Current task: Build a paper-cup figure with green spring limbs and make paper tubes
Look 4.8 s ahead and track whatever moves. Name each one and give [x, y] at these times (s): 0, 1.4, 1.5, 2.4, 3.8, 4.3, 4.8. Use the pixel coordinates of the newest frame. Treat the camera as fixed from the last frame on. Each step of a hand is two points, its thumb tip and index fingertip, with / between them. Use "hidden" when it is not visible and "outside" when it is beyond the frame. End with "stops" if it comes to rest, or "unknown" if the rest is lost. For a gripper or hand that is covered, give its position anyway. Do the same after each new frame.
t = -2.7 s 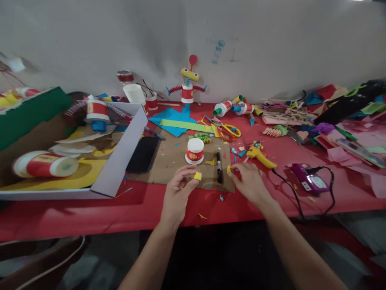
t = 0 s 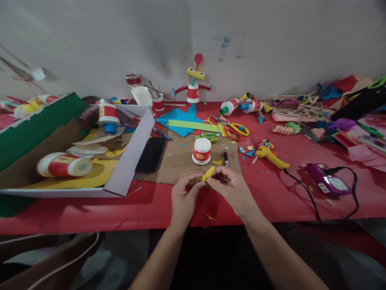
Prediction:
yellow-green paper spring: [211, 139] [211, 139] [211, 139] [211, 139] [224, 138] [239, 183] [230, 180]
left hand: [203, 182]/[203, 175] [203, 182]/[206, 177] [203, 182]/[207, 177] [205, 178]/[207, 172] [180, 168]/[179, 160] [233, 186]/[242, 175] [227, 178]/[224, 174]
right hand: [207, 179]/[209, 178] [214, 182]/[213, 179] [215, 182]/[213, 179] [233, 169]/[228, 165] [230, 143]/[231, 139] [241, 186]/[241, 180] [241, 195]/[244, 180]

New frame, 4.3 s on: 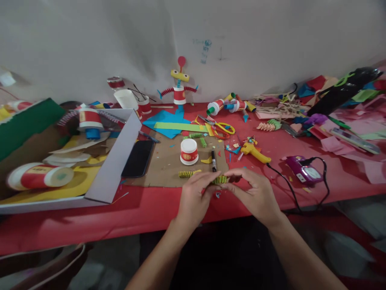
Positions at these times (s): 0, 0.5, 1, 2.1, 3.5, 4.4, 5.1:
yellow-green paper spring: [220, 180] [210, 177] [217, 183] [215, 184] [200, 184] [197, 182] [175, 181]
yellow hot glue gun: [253, 151] [253, 151] [253, 151] [253, 151] [255, 189] [253, 187] [253, 156]
left hand: [217, 183]/[224, 173] [210, 176]/[208, 173] [223, 193]/[211, 167] [216, 184]/[214, 179] [204, 186]/[202, 178] [200, 186]/[197, 176] [174, 184]/[172, 178]
right hand: [223, 183]/[224, 177] [224, 191]/[226, 177] [226, 192]/[224, 185] [258, 157]/[261, 148] [260, 199]/[245, 208] [256, 196]/[248, 206] [211, 160]/[210, 160]

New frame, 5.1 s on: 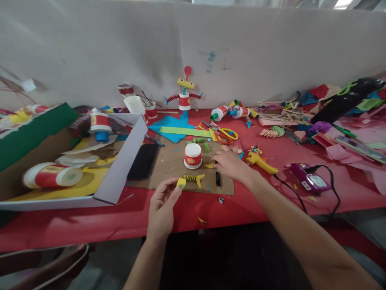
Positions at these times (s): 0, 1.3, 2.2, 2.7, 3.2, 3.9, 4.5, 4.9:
yellow-green paper spring: [180, 184] [194, 189] stops
yellow paper claw: [209, 165] [212, 180] [208, 190] [207, 186] stops
left hand: [179, 187]/[177, 181] [194, 192]/[192, 185] [198, 194]/[198, 186] [197, 194]/[199, 186] [198, 194]/[199, 186] [198, 195]/[199, 187] stops
right hand: [215, 165]/[214, 165] [212, 181]/[212, 175] [208, 187]/[209, 185] [209, 188]/[209, 186] [208, 189]/[210, 187] stops

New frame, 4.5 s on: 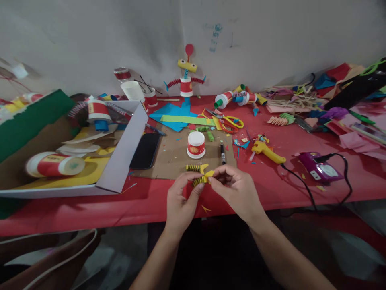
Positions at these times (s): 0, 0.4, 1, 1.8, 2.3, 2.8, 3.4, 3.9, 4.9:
yellow-green paper spring: [199, 180] [199, 181] [200, 182] [198, 177] [194, 180] [156, 128] [165, 129] [181, 133] [172, 133]
yellow paper claw: [209, 175] [209, 174] [198, 169] [184, 175] [177, 176] hidden hidden hidden hidden
left hand: [201, 183]/[202, 177] [201, 184]/[203, 178] [196, 180]/[192, 173] [197, 188]/[178, 172] [192, 188]/[202, 180] [164, 126]/[163, 122] [173, 128]/[172, 123] [179, 135]/[184, 133] [173, 133]/[178, 133]
right hand: [210, 179]/[211, 178] [210, 179]/[211, 178] [216, 179]/[212, 178] [205, 183]/[203, 174] [199, 187]/[197, 180] [250, 157]/[247, 155] [191, 151]/[195, 128] [198, 147]/[200, 130] [251, 143]/[248, 139]

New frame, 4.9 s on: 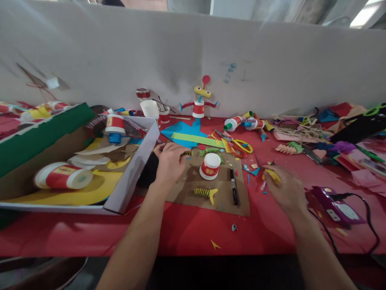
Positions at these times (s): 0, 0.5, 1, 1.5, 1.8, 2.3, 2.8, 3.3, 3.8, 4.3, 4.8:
yellow-green paper spring: [186, 154] [187, 154] [183, 150] [188, 156] [190, 158] [191, 159] [177, 148] [172, 144] [192, 159] [192, 158] [192, 156]
yellow hot glue gun: [273, 175] [273, 175] [273, 175] [273, 175] [273, 175] [273, 175] [273, 175] [273, 175] [273, 175] [273, 176] [280, 168]
left hand: [187, 154]/[191, 154] [190, 156]/[193, 154] [187, 152]/[188, 150] [190, 157]/[194, 155] [192, 159]/[196, 158] [192, 160]/[196, 159] [183, 148]/[184, 145] [180, 145]/[179, 140] [194, 161]/[197, 159] [197, 161]/[199, 158] [197, 159]/[199, 155]
right hand: [265, 172]/[261, 167] [277, 183]/[274, 172] [208, 165]/[215, 155] [214, 169]/[204, 156] [217, 173]/[207, 150] [284, 182]/[279, 175] [208, 167]/[214, 156] [222, 168]/[202, 161] [214, 171]/[206, 152] [281, 183]/[275, 176] [267, 175]/[262, 177]

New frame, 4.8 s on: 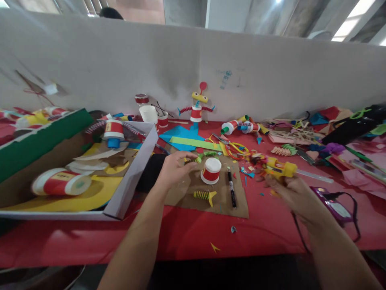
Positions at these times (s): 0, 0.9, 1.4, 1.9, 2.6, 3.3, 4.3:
yellow-green paper spring: [192, 160] [193, 159] [193, 159] [181, 153] [197, 165] stops
yellow hot glue gun: [276, 169] [237, 171] [238, 169] [265, 176] stops
left hand: [197, 162]/[198, 159] [197, 164]/[197, 159] [196, 163]/[196, 159] [188, 156]/[189, 152] [199, 167]/[202, 165] [201, 167]/[205, 166] [202, 166]/[206, 166]
right hand: [264, 176]/[260, 179] [228, 177]/[229, 187] [228, 176]/[227, 184] [272, 177]/[268, 177] [211, 173]/[212, 158] stops

